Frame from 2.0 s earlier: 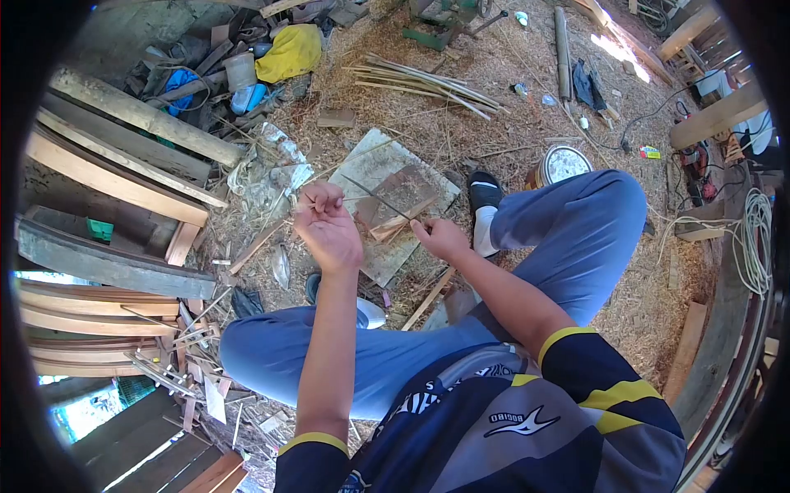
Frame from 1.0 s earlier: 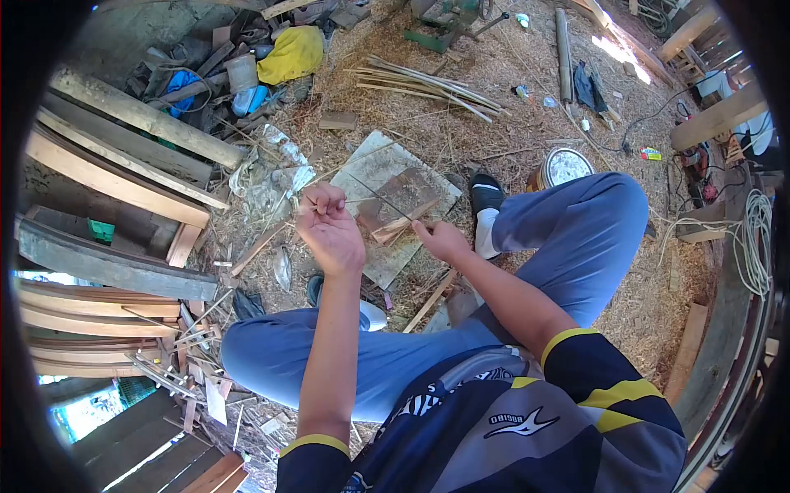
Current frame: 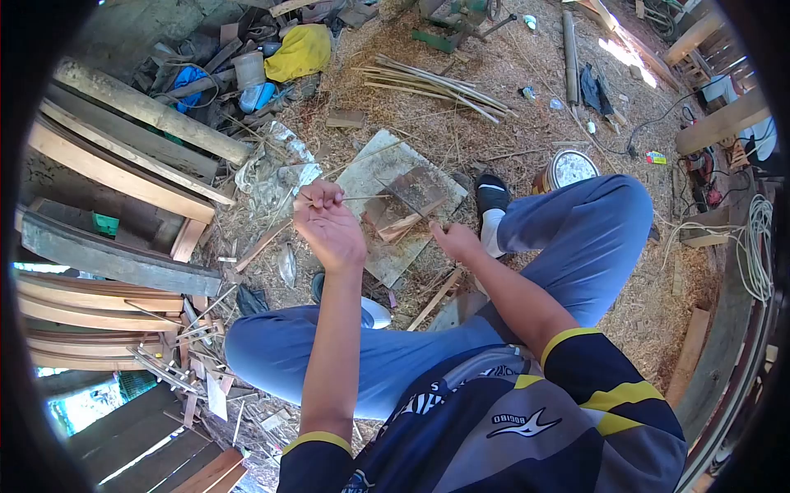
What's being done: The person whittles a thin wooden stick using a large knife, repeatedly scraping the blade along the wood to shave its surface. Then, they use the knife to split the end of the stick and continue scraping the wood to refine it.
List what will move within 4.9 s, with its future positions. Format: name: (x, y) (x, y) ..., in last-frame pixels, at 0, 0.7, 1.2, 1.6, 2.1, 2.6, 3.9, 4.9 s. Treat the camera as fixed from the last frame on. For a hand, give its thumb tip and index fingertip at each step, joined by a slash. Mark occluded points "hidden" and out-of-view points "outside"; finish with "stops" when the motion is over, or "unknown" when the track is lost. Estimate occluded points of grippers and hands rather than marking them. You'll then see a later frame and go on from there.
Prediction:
large knife with black handle: (412, 208) (397, 207) (415, 211) (414, 210) (407, 204) (417, 181) (405, 168) (325, 168)
thin wooden stick: (347, 198) (345, 200) (345, 199) (345, 199) (340, 200) (327, 216) (296, 166) (318, 133)
left hand: (299, 201)/(317, 206) (299, 201)/(317, 205) (296, 201)/(315, 206) (297, 201)/(317, 206) (287, 197)/(308, 202) (242, 203)/(257, 204) (324, 185)/(322, 179) (329, 211)/(345, 212)
right hand: (430, 227)/(444, 239) (423, 226)/(432, 238) (431, 228)/(442, 239) (431, 227)/(441, 238) (426, 220)/(442, 238) (413, 207)/(418, 215) (398, 215)/(402, 215) (375, 198)/(392, 191)

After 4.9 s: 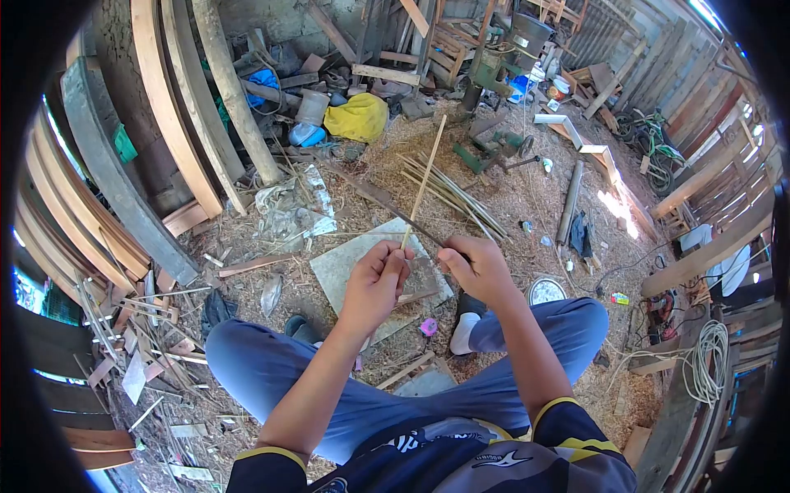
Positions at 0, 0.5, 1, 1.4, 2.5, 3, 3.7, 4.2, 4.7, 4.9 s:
large knife with black handle: (407, 221) (411, 229) (429, 236) (445, 242) (430, 262) (405, 259) (397, 264) (403, 274) (415, 277) (431, 288)
thin wooden stick: (420, 195) (420, 212) (395, 279) (391, 300) (392, 264) (387, 259) stops
left hand: (402, 251)/(411, 256) (398, 267)/(405, 275) (394, 287)/(394, 282) (397, 289)/(399, 289) (392, 255)/(379, 250) (391, 253)/(383, 261) (392, 259)/(385, 268) stops
right hand: (437, 255)/(443, 256) (439, 248)/(444, 253) (453, 259)/(454, 279) (457, 259)/(453, 281) (436, 278)/(435, 275) (420, 277)/(422, 284) (417, 282)/(422, 292) (421, 287)/(423, 298) (426, 291)/(430, 302) (436, 299)/(439, 309)

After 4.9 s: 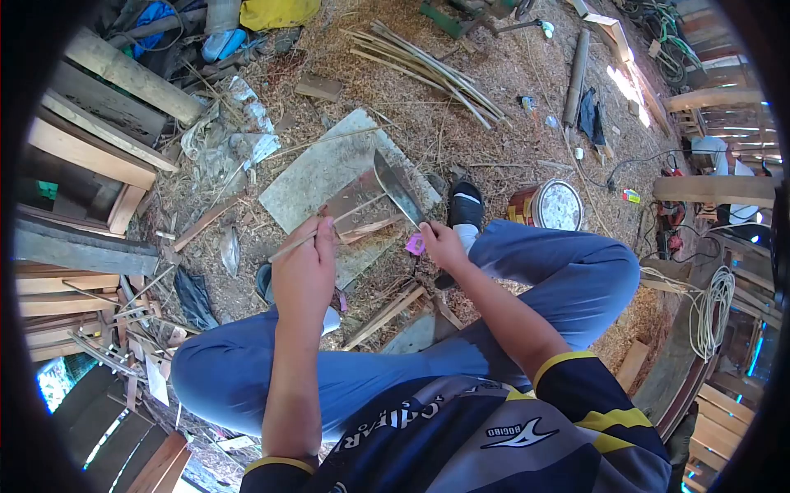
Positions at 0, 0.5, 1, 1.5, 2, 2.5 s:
large knife with black handle: (410, 210) (408, 207) (404, 211) (392, 209) (400, 200) (385, 207)
thin wooden stick: (328, 226) (340, 228) (340, 231) (345, 233) (350, 223) (356, 225)
left hand: (327, 223)/(326, 236) (338, 229)/(333, 236) (342, 230)/(336, 240) (344, 230)/(339, 247) (344, 221)/(336, 234) (347, 224)/(341, 228)
right hand: (419, 226)/(424, 234) (421, 225)/(425, 235) (418, 228)/(425, 238) (405, 228)/(408, 241) (411, 232)/(418, 219) (404, 243)/(411, 235)

